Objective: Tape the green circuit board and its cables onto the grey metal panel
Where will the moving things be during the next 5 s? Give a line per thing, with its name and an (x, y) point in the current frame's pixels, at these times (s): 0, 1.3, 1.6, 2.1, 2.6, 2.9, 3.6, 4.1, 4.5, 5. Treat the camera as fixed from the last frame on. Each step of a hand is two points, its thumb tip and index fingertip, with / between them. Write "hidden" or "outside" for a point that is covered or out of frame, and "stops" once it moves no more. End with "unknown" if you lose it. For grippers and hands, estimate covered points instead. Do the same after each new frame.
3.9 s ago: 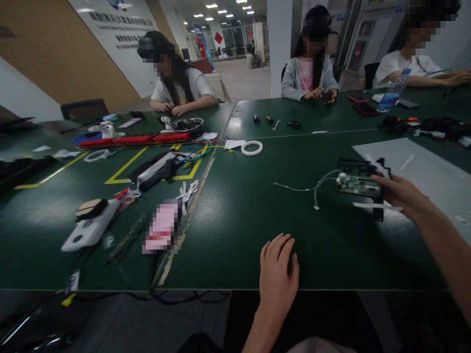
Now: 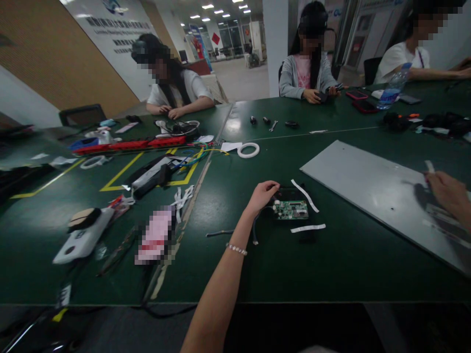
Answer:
green circuit board in black bracket with cables: (291, 207) (295, 202) (297, 205) (302, 206) (308, 205) (311, 205) (313, 201) (310, 201) (308, 201) (313, 201)
white tape strip: (305, 194) (310, 185) (310, 189) (315, 192) (321, 192) (322, 192) (325, 188) (322, 190) (322, 190) (327, 191)
white tape strip: (308, 227) (316, 223) (316, 227) (321, 229) (329, 228) (330, 227) (332, 223) (329, 228) (327, 228) (330, 222)
white tape strip: hidden (338, 164) (332, 166) (326, 179) (335, 178) (335, 178) (336, 177) (332, 178) (331, 179) (348, 169)
left hand: (280, 186)/(282, 188) (279, 179)/(283, 183) (280, 180)/(284, 184) (288, 183)/(290, 184) (300, 207)/(296, 182) (297, 224)/(300, 185) (302, 215)/(304, 181) (301, 215)/(301, 182) (297, 217)/(299, 186) (292, 201)/(288, 183)

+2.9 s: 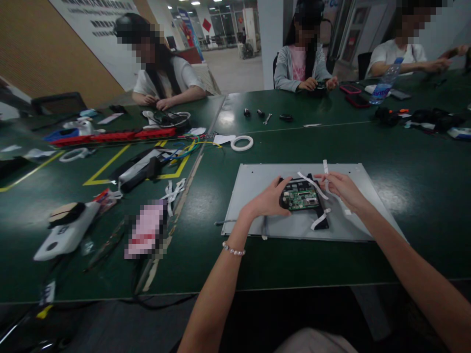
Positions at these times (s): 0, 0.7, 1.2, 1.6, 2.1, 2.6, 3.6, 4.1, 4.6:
green circuit board in black bracket with cables: (302, 197) (304, 193) (302, 193) (300, 193) (304, 193) (304, 193) (299, 205) stops
grey metal panel: (309, 201) (309, 201) (309, 201) (309, 201) (309, 201) (314, 206) (299, 212) stops
white tape strip: (313, 184) (317, 180) (313, 182) (313, 182) (319, 183) (319, 183) (311, 194) stops
white tape strip: (326, 170) (327, 169) (323, 170) (323, 171) (339, 162) (348, 172) (368, 195) (374, 197) (373, 198)
left hand: (289, 215)/(292, 177) (294, 206)/(296, 173) (292, 206)/(293, 174) (289, 208)/(291, 178) (284, 194)/(281, 176) (254, 204)/(249, 191) (298, 222)/(298, 199) (299, 221)/(298, 200) (309, 233)/(314, 213)
right hand: (323, 175)/(323, 182) (324, 175)/(323, 182) (320, 176)/(320, 184) (320, 178)/(319, 186) (336, 171)/(331, 176) unknown

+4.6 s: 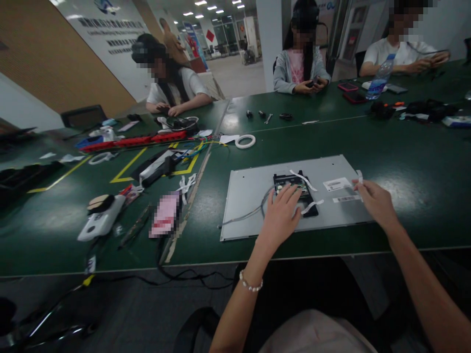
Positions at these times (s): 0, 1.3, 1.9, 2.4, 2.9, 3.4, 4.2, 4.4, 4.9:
white tape strip: (311, 206) (315, 202) (311, 195) (309, 195) (310, 200) stops
white tape strip: (360, 180) (325, 190) (323, 187) (320, 180) (325, 188) (328, 191) (339, 194) (302, 202) (274, 208)
left hand: (299, 209)/(304, 193) (311, 207)/(308, 206) (310, 203)/(312, 207) (307, 200)/(309, 204) (306, 202)/(308, 205) (300, 202)/(303, 201) (287, 209)/(289, 209) (283, 207)/(283, 204) (260, 196)/(262, 199)
right hand: (359, 187)/(354, 190) (324, 197)/(322, 205) (321, 192)/(318, 199) (315, 188)/(312, 190) (319, 194)/(323, 199) (320, 196)/(323, 201) (331, 197)/(335, 191) (313, 208)/(305, 208) (281, 219)/(270, 209)

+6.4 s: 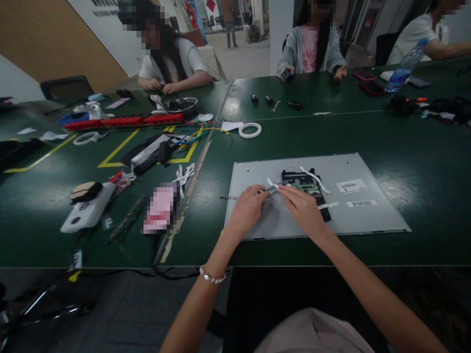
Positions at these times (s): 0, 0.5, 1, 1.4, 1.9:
white tape strip: (274, 185) (268, 192) (268, 194) stops
left hand: (259, 200)/(272, 195) (257, 202)/(271, 191) (268, 202)/(273, 187) (273, 207)/(274, 187) (277, 214)/(277, 197)
right hand: (285, 198)/(274, 191) (276, 209)/(266, 204) (268, 238)/(268, 211) (278, 251)/(272, 229) (351, 217)/(345, 203)

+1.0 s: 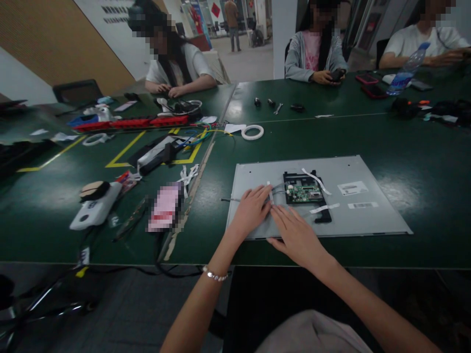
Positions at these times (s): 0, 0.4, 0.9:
left hand: (269, 203)/(274, 188) (275, 208)/(276, 188) (279, 214)/(279, 198)
right hand: (269, 238)/(270, 212) (279, 251)/(273, 229) (352, 218)/(346, 204)

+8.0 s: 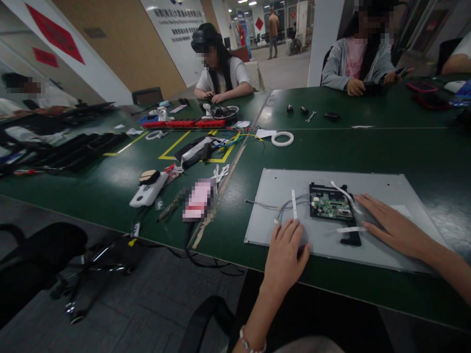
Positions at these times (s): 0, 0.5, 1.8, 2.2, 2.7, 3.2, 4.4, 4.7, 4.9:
white tape strip: (347, 195) (346, 195) (344, 192) (346, 192) (377, 184) hidden (345, 189) stops
left hand: (307, 246)/(307, 227) (307, 246)/(307, 227) (299, 233)/(301, 220) (289, 210)/(291, 202) (289, 192)/(293, 183) (291, 192)/(295, 190) (337, 190)/(342, 186) stops
right hand: (365, 226)/(358, 199) (357, 210)/(349, 196) (353, 201)/(351, 197) (350, 192)/(351, 196) (376, 187)/(375, 187) unknown

